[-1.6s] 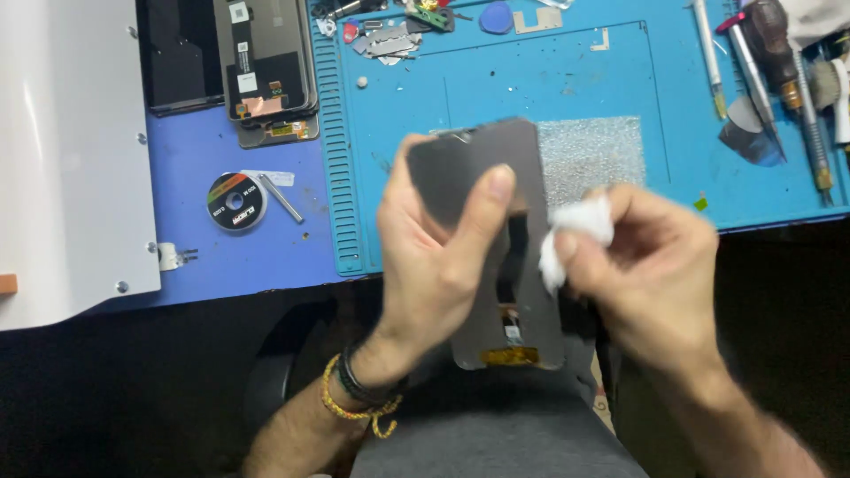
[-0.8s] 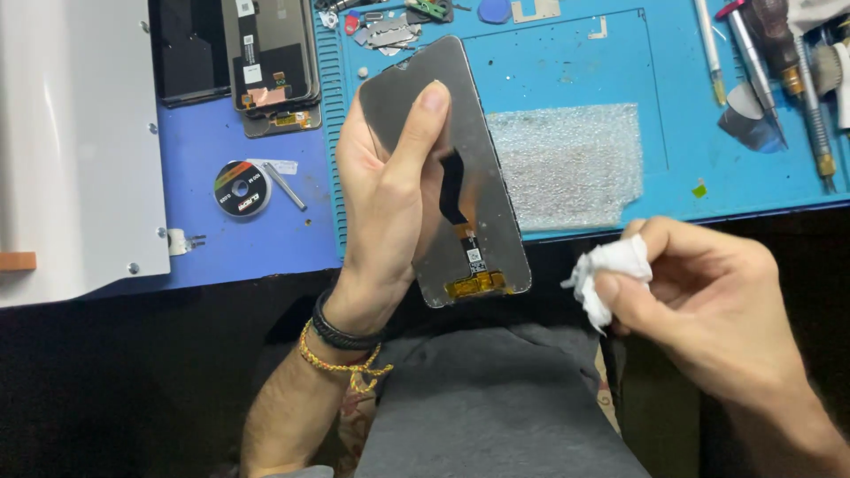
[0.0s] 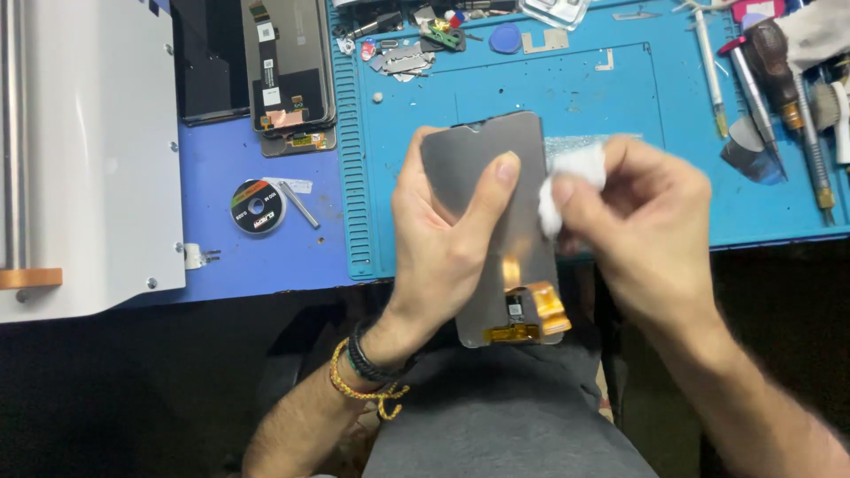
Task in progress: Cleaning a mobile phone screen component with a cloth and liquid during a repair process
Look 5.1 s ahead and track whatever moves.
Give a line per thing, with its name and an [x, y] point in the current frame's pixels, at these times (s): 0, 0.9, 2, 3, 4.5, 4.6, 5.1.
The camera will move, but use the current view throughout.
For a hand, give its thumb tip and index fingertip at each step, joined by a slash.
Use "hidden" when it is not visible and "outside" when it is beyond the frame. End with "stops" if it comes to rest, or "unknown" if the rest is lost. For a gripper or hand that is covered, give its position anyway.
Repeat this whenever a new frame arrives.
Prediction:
phone screen panel with orange flex cable: [498, 231] [492, 295] [484, 315] [501, 319] [489, 303] [499, 301] [501, 311]
crumpled white cleaning cloth: [570, 179] [651, 188] [593, 238] [585, 218] [570, 205] [564, 198] [556, 198]
left hand: [508, 163]/[485, 153] [543, 259]/[527, 254] [540, 279]/[515, 270] [569, 293]/[550, 272] [555, 261]/[523, 260] [564, 260]/[558, 243] [569, 264]/[570, 232]
right hand: [550, 184]/[569, 194] [645, 208]/[637, 185] [577, 250]/[590, 264] [571, 226]/[578, 232] [552, 219]/[573, 217] [550, 209]/[572, 212] [539, 205]/[560, 205]

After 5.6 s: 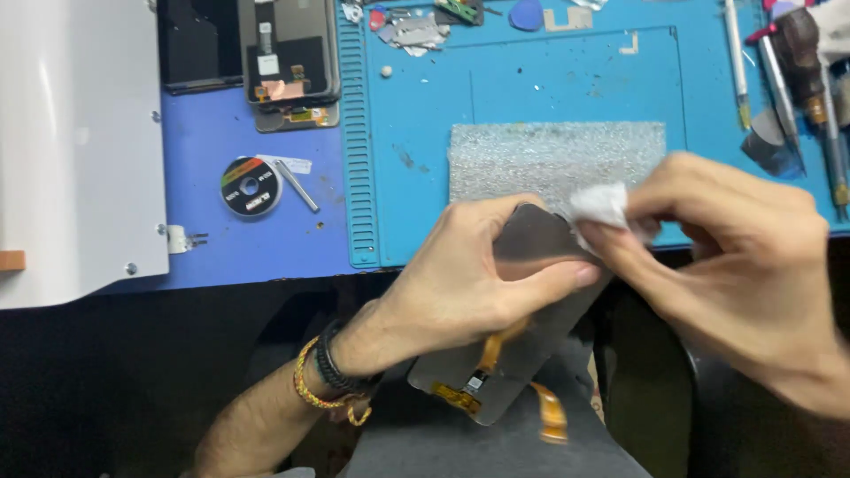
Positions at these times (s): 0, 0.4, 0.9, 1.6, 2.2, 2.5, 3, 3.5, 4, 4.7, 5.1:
phone screen panel with orange flex cable: [513, 311] [502, 320] [520, 323] [515, 319] [543, 312] [548, 313] [536, 312] [520, 292] [531, 304] stops
crumpled white cleaning cloth: [602, 210] [607, 221] [685, 231] [659, 255] [685, 250] [681, 267] [662, 255] [722, 196] [707, 194] [680, 205] [697, 210]
left hand: [590, 266]/[554, 263] [591, 274]/[543, 271] [596, 266]/[565, 266] [600, 284]/[559, 277] [611, 305]/[579, 272] [614, 302]/[585, 275] [614, 290]/[573, 268] [584, 255]/[557, 253] [601, 267]/[556, 265] [607, 278]/[569, 271] [606, 278]/[560, 271]
right hand: [584, 225]/[597, 210] [591, 242]/[603, 234] [676, 240]/[677, 237] [642, 273]/[639, 272] [673, 266]/[684, 271] [669, 288]/[664, 278] [646, 267]/[640, 247] [713, 208]/[717, 181] [655, 231]/[637, 216] [618, 241]/[611, 235] [645, 250]/[624, 244]

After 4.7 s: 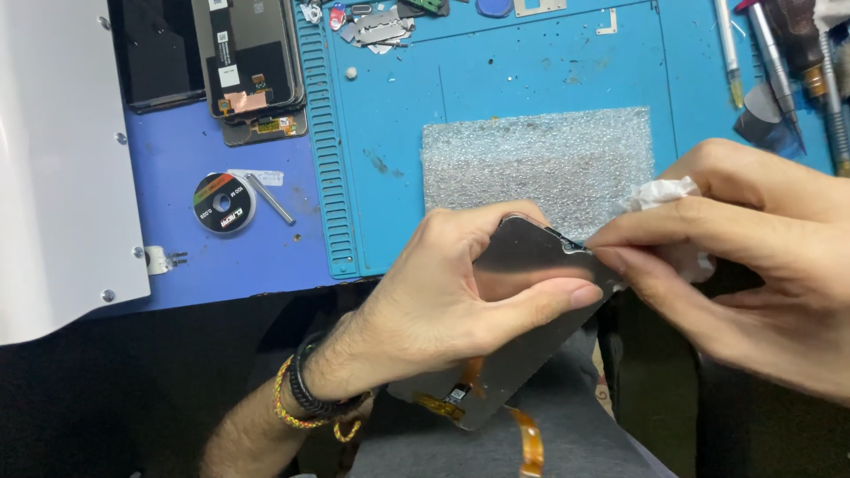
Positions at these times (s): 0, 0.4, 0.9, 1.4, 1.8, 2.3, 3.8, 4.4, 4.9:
phone screen panel with orange flex cable: [507, 319] [505, 318] [499, 312] [492, 306] [495, 309] [490, 310] [526, 319] [532, 323] [525, 320]
crumpled white cleaning cloth: [667, 202] [686, 206] [660, 194] [639, 187] [626, 187] [595, 199] [689, 229] [679, 218] [685, 209]
left hand: [590, 286]/[551, 278] [588, 286]/[540, 279] [581, 277]/[545, 267] [570, 263]/[538, 260] [574, 270]/[536, 264] [568, 272]/[538, 262] [601, 310]/[563, 285] [608, 320]/[564, 285] [601, 306]/[559, 276]
right hand: [603, 243]/[595, 237] [633, 250]/[610, 245] [613, 240]/[590, 228] [603, 227]/[579, 227] [587, 235]/[575, 236] [587, 242]/[590, 228] [644, 278]/[621, 266] [633, 272]/[611, 268] [634, 259]/[612, 249]

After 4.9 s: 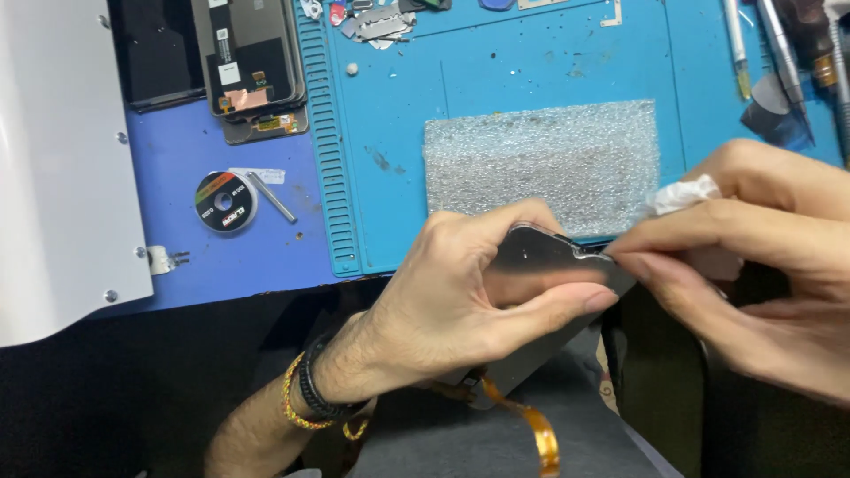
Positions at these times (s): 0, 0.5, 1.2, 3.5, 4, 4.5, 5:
phone screen panel with orange flex cable: [525, 313] [521, 315] [499, 307] [498, 301] [514, 303] [506, 305] [500, 302]
crumpled white cleaning cloth: [685, 199] [684, 198] [642, 190] hidden hidden [642, 201] [619, 213]
left hand: [601, 298]/[558, 269] [599, 295]/[550, 271] [574, 284]/[527, 254] [564, 278]/[514, 259] [580, 284]/[532, 253] [580, 277]/[533, 258] [582, 270]/[540, 258]
right hand: [634, 250]/[612, 241] [630, 251]/[613, 242] [604, 238]/[590, 239] unknown

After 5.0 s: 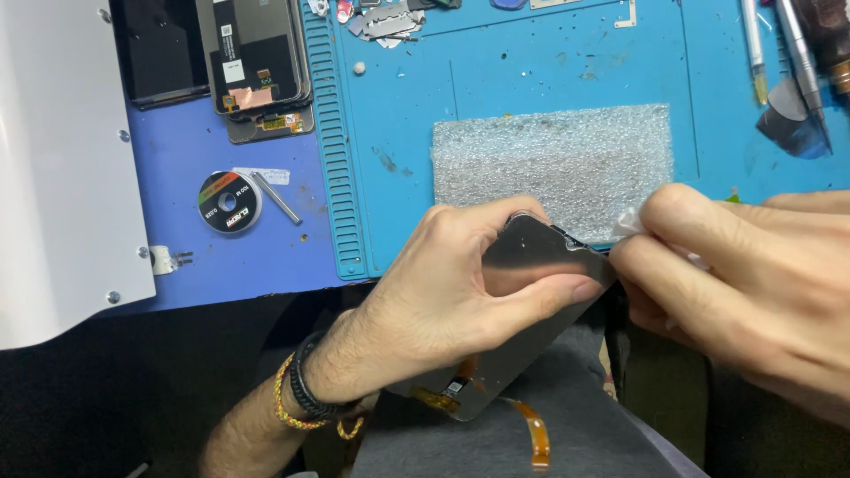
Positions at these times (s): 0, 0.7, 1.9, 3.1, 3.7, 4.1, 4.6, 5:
phone screen panel with orange flex cable: [505, 313] [513, 325] [522, 315] [529, 326] [526, 325] [528, 329] [524, 325] [540, 328]
crumpled white cleaning cloth: [627, 223] [702, 258] [760, 198] [656, 236] [647, 236] [692, 215] [744, 225] [749, 203]
left hand: [590, 282]/[546, 269] [605, 305]/[557, 285] [607, 287]/[562, 269] [615, 303]/[574, 282] [620, 302]/[577, 280] [622, 309]/[578, 283] [614, 308]/[575, 280] [633, 311]/[591, 282]
right hand: [627, 281]/[655, 272] [670, 263]/[680, 299] [708, 259]/[677, 238] [662, 281]/[628, 264] [644, 313]/[652, 272] [661, 275]/[671, 275] [746, 263]/[738, 312] [681, 276]/[653, 237]

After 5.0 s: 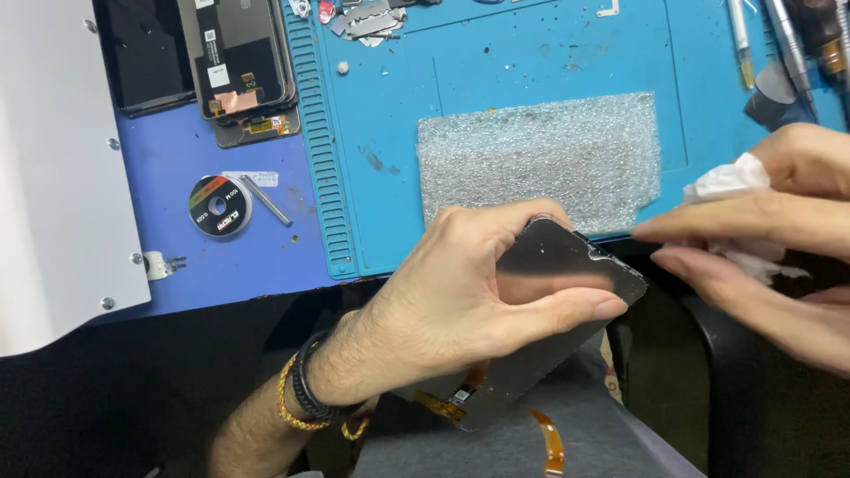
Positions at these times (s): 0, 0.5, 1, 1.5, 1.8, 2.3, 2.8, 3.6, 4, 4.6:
crumpled white cleaning cloth: [733, 189] [679, 215] [637, 221] [702, 191] [672, 204] [632, 214] [626, 218] [688, 208] [753, 197] [706, 225]
left hand: [614, 301]/[574, 274] [613, 300]/[572, 272] [613, 301]/[570, 279] [606, 296]/[559, 274] [613, 303]/[574, 274] [604, 296]/[567, 276] [606, 296]/[565, 278] [603, 295]/[559, 278] [597, 288]/[558, 264] [610, 299]/[568, 275]
right hand: [668, 265]/[639, 226] [643, 265]/[616, 244] [632, 300]/[638, 267] [652, 255]/[628, 246] [636, 256]/[612, 251] [642, 253]/[615, 248] [631, 296]/[644, 277] [634, 285]/[640, 253] [735, 273]/[720, 274] [649, 273]/[619, 228]

